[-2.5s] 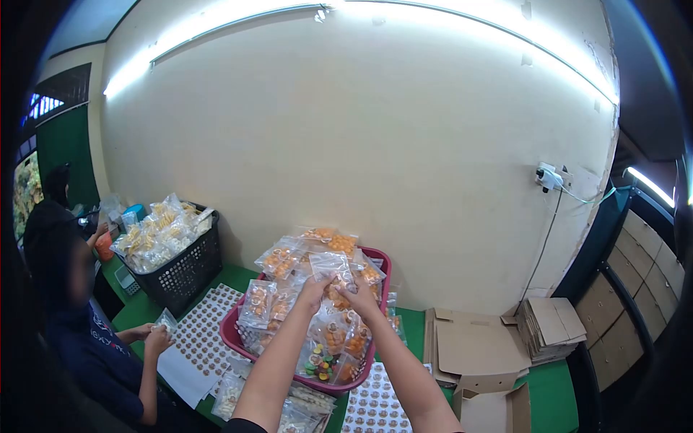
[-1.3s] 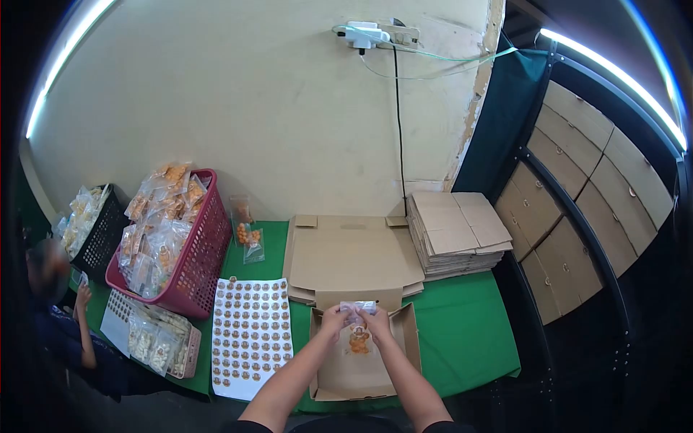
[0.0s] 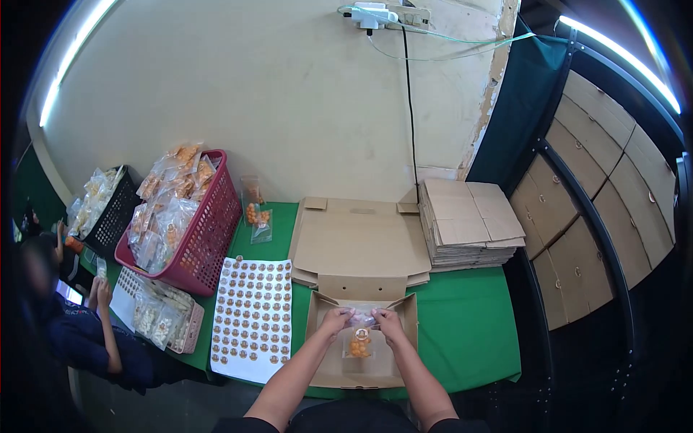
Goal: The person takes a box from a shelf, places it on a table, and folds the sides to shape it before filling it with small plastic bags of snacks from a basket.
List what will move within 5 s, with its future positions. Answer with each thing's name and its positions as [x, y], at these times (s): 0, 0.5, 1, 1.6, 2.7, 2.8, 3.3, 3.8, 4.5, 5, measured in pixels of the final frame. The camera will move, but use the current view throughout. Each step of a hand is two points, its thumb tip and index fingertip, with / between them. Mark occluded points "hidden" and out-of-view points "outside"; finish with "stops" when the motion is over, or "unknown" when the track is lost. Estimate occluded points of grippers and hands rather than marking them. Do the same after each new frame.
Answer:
clear bag of orange snacks: [360, 334] [371, 329] [363, 334] [361, 333] [355, 308] [358, 305] [354, 310] [359, 320] [391, 352] [391, 355]
left hand: [353, 311]/[355, 312] [362, 307]/[368, 309] [359, 312]/[359, 313] [352, 309]/[355, 311] [350, 303]/[353, 300] [352, 304]/[354, 298] [349, 309]/[349, 302] [355, 319]/[354, 314] [388, 349]/[382, 340] [389, 356]/[375, 354]
right hand: [372, 311]/[368, 314] [366, 312]/[370, 311] [374, 311]/[370, 312] [374, 311]/[367, 314] [364, 303]/[359, 300] [360, 308]/[360, 305] [356, 311]/[356, 309] [358, 327]/[364, 316] [406, 328]/[408, 321] [393, 330]/[393, 320]

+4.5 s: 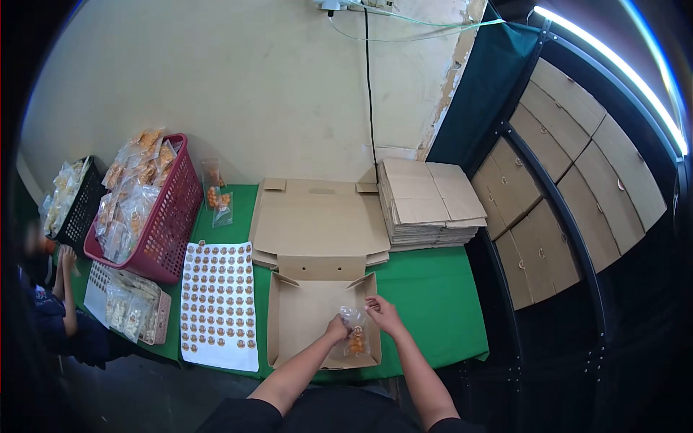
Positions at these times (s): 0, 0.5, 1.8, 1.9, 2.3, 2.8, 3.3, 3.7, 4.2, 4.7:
clear bag of orange snacks: hidden hidden hidden hidden hidden [132, 202] [121, 196] [122, 187] [161, 168] [315, 236]
left hand: [351, 328]/[345, 320] [352, 336]/[338, 334] [225, 251]/[225, 247] [206, 237]/[206, 234] [133, 207]/[133, 204] [132, 208]/[119, 194] [119, 181]/[121, 182] [118, 180]/[122, 183] [155, 157]/[160, 162] [312, 224]/[310, 229]
right hand: [366, 307]/[368, 300] [353, 309]/[352, 299] [246, 253]/[248, 251] [231, 242]/[233, 242] [181, 212]/[183, 212] [134, 179]/[137, 178] [122, 185]/[130, 176] [120, 188]/[126, 182] [161, 167]/[170, 165] [315, 239]/[321, 231]

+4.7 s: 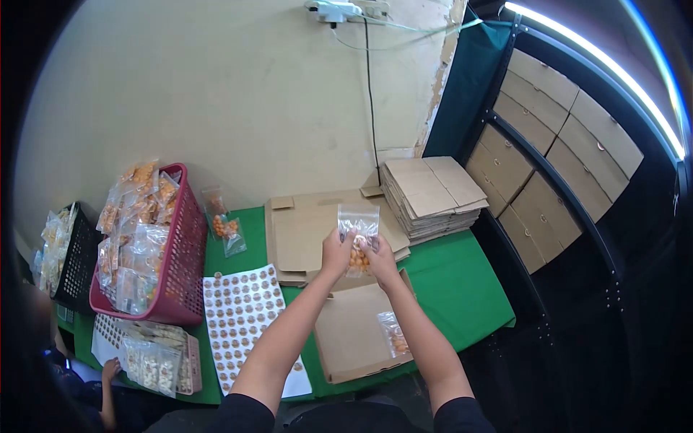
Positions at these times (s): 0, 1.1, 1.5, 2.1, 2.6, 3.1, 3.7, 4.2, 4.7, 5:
clear bag of orange snacks: [358, 240] [374, 313] [377, 298] [385, 283] [378, 300] [367, 296] [369, 286] stops
left hand: [355, 229]/[350, 235] [365, 294]/[365, 294] [357, 278]/[362, 280] [375, 271]/[376, 269] [364, 283]/[365, 287] [344, 285]/[344, 287] [365, 279]/[361, 277] [367, 280]/[362, 278] [370, 283]/[367, 279] [364, 283]/[362, 279]
right hand: [361, 243]/[362, 235] [374, 292]/[375, 292] [380, 271]/[377, 274] [379, 267]/[379, 265] [381, 279]/[379, 279] [381, 285]/[385, 277] [372, 285]/[372, 283] stops

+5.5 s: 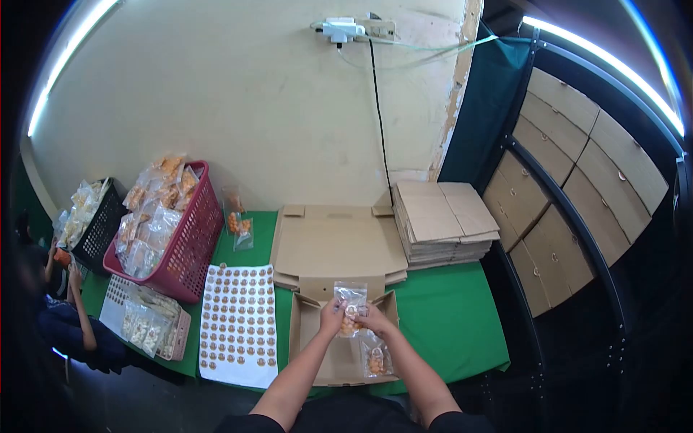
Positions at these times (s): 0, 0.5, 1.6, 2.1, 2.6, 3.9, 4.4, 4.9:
clear bag of orange snacks: [350, 310] [342, 350] [346, 354] [351, 355] stops
left hand: [346, 304]/[345, 301] [341, 340]/[338, 341] [341, 351]/[332, 350] [345, 352]/[337, 350] [355, 351]/[347, 349] [262, 250]/[260, 245] [147, 207]/[150, 205] [149, 214]/[149, 210]
right hand: [352, 317]/[352, 307] [365, 342]/[363, 327] [369, 347]/[366, 333] [368, 345]/[365, 329] [371, 344]/[367, 329] [330, 244]/[330, 241] [222, 200]/[223, 200] [158, 211]/[160, 204]

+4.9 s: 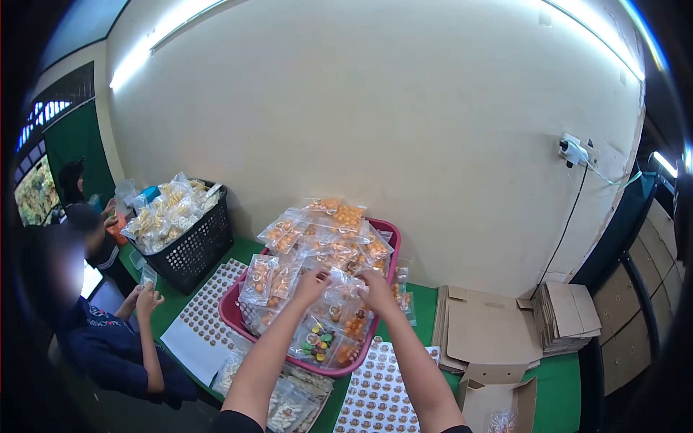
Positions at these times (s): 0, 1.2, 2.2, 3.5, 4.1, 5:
clear bag of orange snacks: [341, 296] [352, 268] [507, 404] [511, 411] [502, 415] [516, 403]
left hand: [327, 278]/[324, 271] [344, 250]/[344, 259] [509, 385]/[506, 385] [515, 394]/[515, 393] [506, 397]/[503, 396] [507, 391]/[504, 389]
right hand: [359, 285]/[362, 275] [350, 267]/[359, 256] [513, 396]/[513, 391] [515, 398]/[515, 392] [509, 396]/[508, 397] [526, 399]/[531, 390]

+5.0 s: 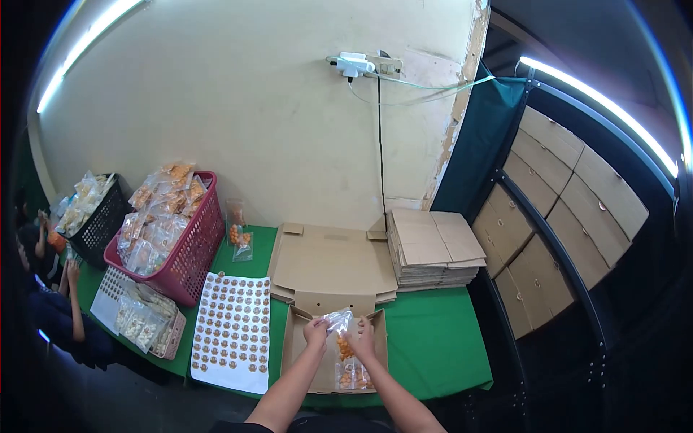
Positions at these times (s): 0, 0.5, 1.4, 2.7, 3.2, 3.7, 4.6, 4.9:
clear bag of orange snacks: [342, 334] [348, 341] [345, 329] [328, 335] [324, 368] stops
left hand: [328, 320]/[326, 318] [349, 341]/[345, 338] [343, 327]/[340, 325] [323, 328]/[321, 329] [320, 359]/[317, 357] [327, 363]/[316, 355] [332, 347]/[320, 341] [336, 339]/[330, 336]
right hand: [350, 331]/[358, 321] [358, 344]/[357, 336] [346, 332]/[348, 322] [353, 335]/[351, 330] [349, 352]/[349, 340] [351, 355]/[350, 344] [358, 331]/[357, 324] [367, 316]/[365, 312]

